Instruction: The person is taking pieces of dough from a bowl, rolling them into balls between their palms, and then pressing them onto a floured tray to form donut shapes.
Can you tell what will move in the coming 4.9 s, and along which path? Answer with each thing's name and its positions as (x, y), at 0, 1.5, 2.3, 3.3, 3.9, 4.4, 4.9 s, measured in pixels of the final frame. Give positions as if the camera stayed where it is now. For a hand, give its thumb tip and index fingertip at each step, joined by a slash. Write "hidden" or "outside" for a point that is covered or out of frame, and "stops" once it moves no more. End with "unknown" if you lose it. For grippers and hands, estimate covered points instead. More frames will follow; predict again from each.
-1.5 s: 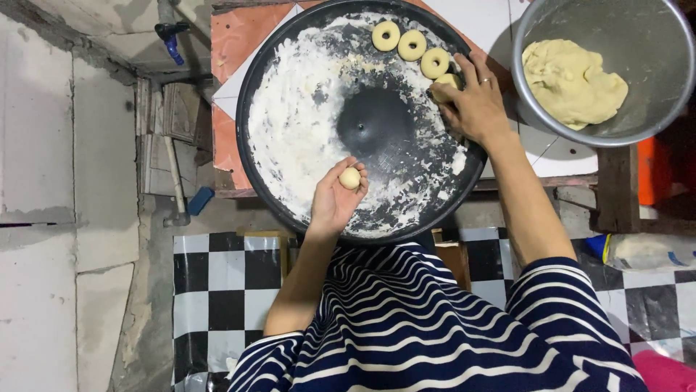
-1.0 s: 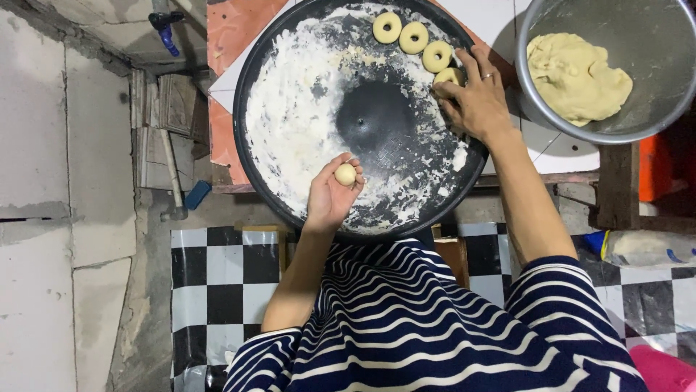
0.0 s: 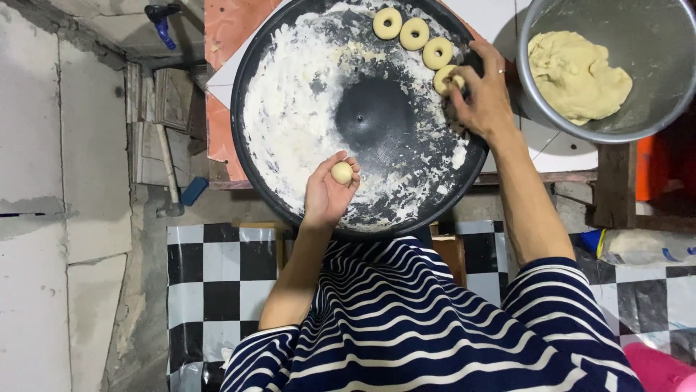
small round piece of dough: (341, 172) (356, 175) (356, 191) (343, 162) (348, 184) (347, 179) (345, 174)
left hand: (335, 156)/(343, 154) (306, 129)/(366, 97) (314, 132)/(373, 105) (294, 127)/(354, 97) (298, 139)/(354, 98) (327, 99)/(371, 90) (269, 122)/(346, 64)
right hand: (447, 86)/(453, 78) (398, 133)/(393, 80) (329, 138)/(326, 78) (343, 170)/(337, 155) (330, 138)/(339, 72) (325, 138)/(337, 65) (369, 124)/(363, 93)

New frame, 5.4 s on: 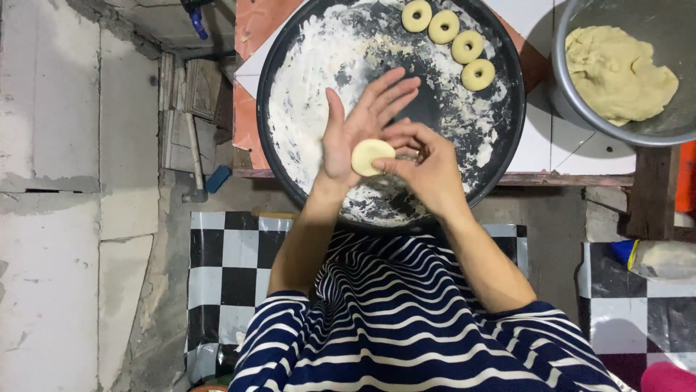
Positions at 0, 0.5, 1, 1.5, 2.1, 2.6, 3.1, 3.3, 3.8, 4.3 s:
small round piece of dough: (372, 157) (388, 142) (386, 146) (386, 151) (390, 148) (380, 144) stops
left hand: (328, 95)/(399, 71) (418, 177)/(401, 110) (408, 158)/(399, 122) (412, 162)/(404, 123) (416, 153)/(402, 115) (401, 135)/(388, 119) (412, 146)/(390, 116) (406, 137)/(389, 122) (408, 143)/(386, 117) (410, 150)/(391, 124)
right hand: (376, 162)/(387, 139) (385, 148)/(391, 126) (378, 146)/(391, 115) (381, 152)/(388, 117) (388, 155)/(390, 103) (370, 148)/(374, 105) (371, 149)/(372, 107) (373, 143)/(375, 107) (372, 154)/(375, 105) (374, 163)/(373, 111)

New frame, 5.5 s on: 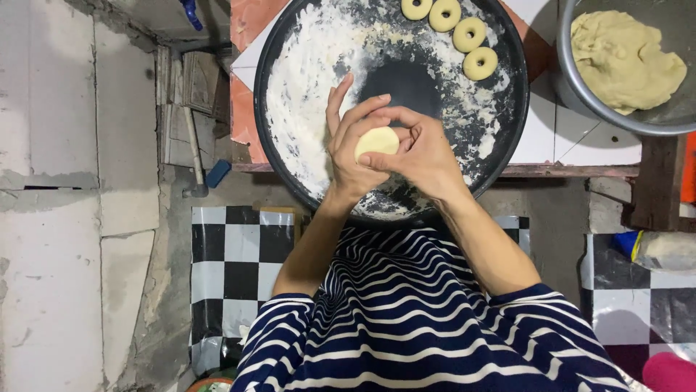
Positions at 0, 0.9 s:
small round piece of dough: (376, 145) (385, 130)
left hand: (403, 136)/(387, 118) (394, 171)/(372, 100)
right hand: (360, 161)/(367, 120) (377, 139)/(381, 95)

